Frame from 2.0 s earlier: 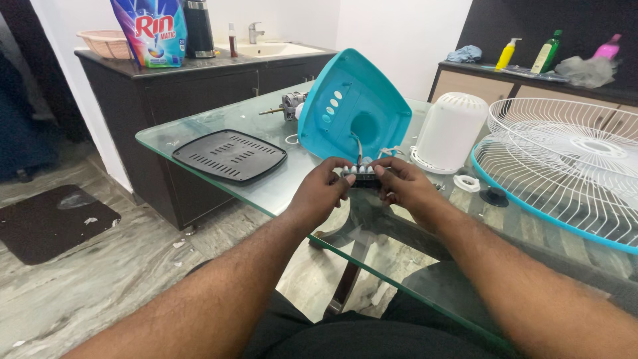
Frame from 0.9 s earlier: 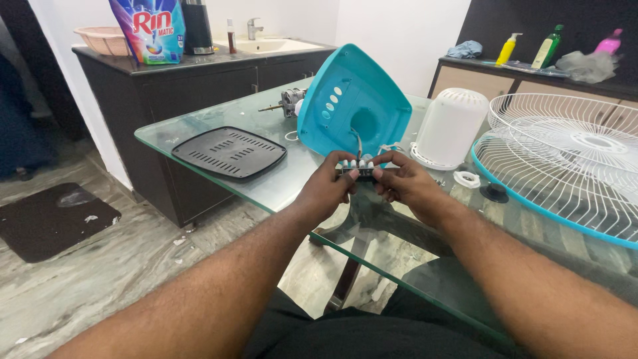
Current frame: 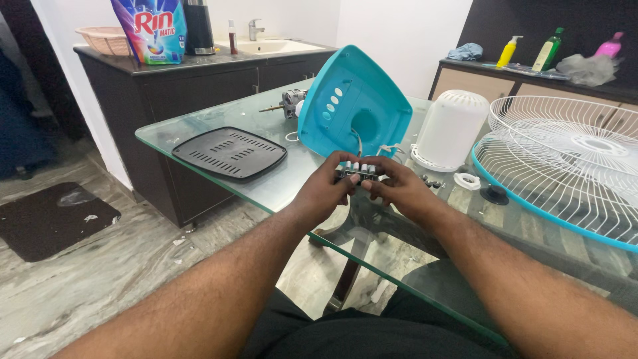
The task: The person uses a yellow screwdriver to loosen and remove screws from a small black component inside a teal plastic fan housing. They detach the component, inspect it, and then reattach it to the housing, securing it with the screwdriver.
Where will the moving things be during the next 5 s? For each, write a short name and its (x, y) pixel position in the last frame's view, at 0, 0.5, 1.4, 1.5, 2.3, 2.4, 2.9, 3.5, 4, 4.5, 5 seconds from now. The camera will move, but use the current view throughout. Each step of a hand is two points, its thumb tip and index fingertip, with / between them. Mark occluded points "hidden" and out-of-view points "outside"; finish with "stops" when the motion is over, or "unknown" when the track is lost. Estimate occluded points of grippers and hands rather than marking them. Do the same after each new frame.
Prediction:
left hand: (358, 176)/(358, 163) (359, 177)/(357, 163) (363, 179)/(360, 164) (368, 187)/(358, 165) (359, 178)/(357, 167) (358, 179)/(358, 168) (361, 181)/(356, 171) (356, 178)/(353, 168) (358, 179)/(354, 168) (355, 187)/(355, 159) (346, 167)/(349, 168)
right hand: (363, 186)/(360, 164) (365, 187)/(363, 166) (364, 185)/(364, 168) (365, 187)/(367, 168) (366, 182)/(365, 165) (367, 183)/(365, 166) (365, 184)/(364, 173) (368, 182)/(370, 171) (368, 184)/(371, 175) (370, 177)/(368, 167) (373, 170)/(371, 167)

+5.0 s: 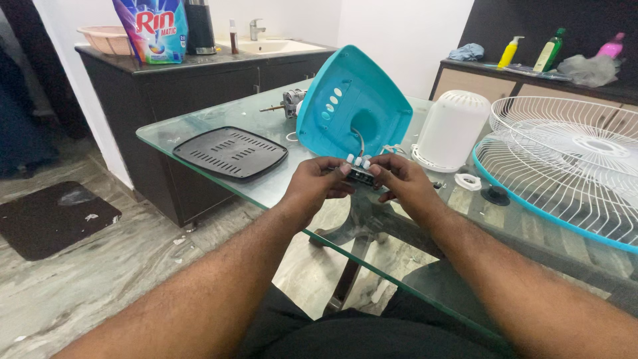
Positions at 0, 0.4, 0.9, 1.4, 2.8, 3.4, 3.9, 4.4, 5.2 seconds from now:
black push-button switch block: (359, 173) (355, 160) (356, 153) (357, 152) (343, 106) (338, 122) (334, 133) stops
teal plastic fan housing: (355, 104) (355, 104) (355, 104) (355, 104) (355, 109) (358, 121) (356, 129) stops
left hand: (346, 166)/(349, 168) (333, 153)/(347, 164) (340, 158)/(351, 171) (343, 161)/(356, 176) (315, 111)/(307, 100) (318, 142)/(307, 113) (330, 130)/(315, 129) (337, 129)/(319, 138) (337, 128)/(320, 137)
right hand: (374, 169)/(371, 167) (371, 174)/(373, 158) (372, 154)/(376, 146) (355, 154)/(359, 161) (340, 104)/(345, 116) (332, 124)/(342, 131) (330, 136)/(340, 141) stops

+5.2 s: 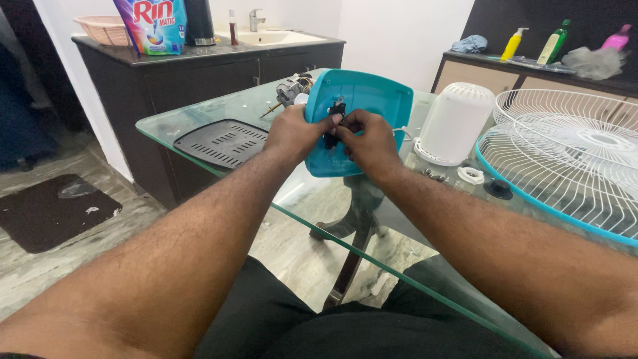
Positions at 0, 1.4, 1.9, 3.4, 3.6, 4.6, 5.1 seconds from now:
small metal screw: hidden hidden hidden (377, 175) (371, 167) (334, 106) hidden
left hand: (338, 119)/(321, 128) (336, 125)/(307, 116) (333, 128)/(309, 119) (329, 134)/(308, 130) stops
right hand: (332, 128)/(341, 132) (426, 177)/(420, 173) (420, 184)/(417, 179) (378, 180)/(378, 176) (374, 172)/(373, 167) (338, 106)/(337, 104) (335, 105)/(340, 104)

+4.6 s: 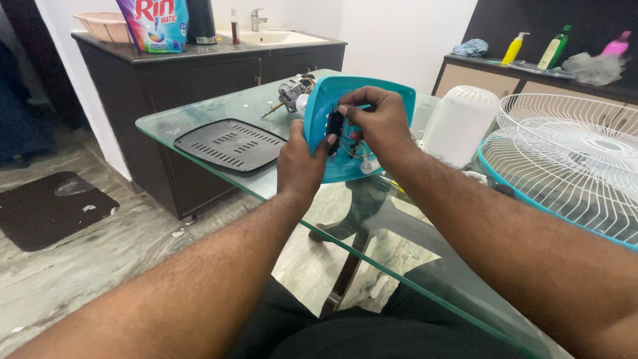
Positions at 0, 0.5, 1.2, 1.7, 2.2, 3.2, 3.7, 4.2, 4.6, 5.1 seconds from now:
yellow screwdriver: (397, 185) (397, 185) (397, 185) (397, 185) (397, 185) (397, 185) (397, 185) (397, 185) (397, 185) (409, 191)
right hand: (341, 108)/(341, 105) (339, 106)/(344, 105) (338, 102)/(348, 111) (338, 105)/(348, 114) (338, 105)/(346, 124) (338, 106)/(352, 113) (342, 103)/(345, 110) (374, 135)/(378, 148) (424, 202)/(434, 196) (416, 197)/(425, 195)

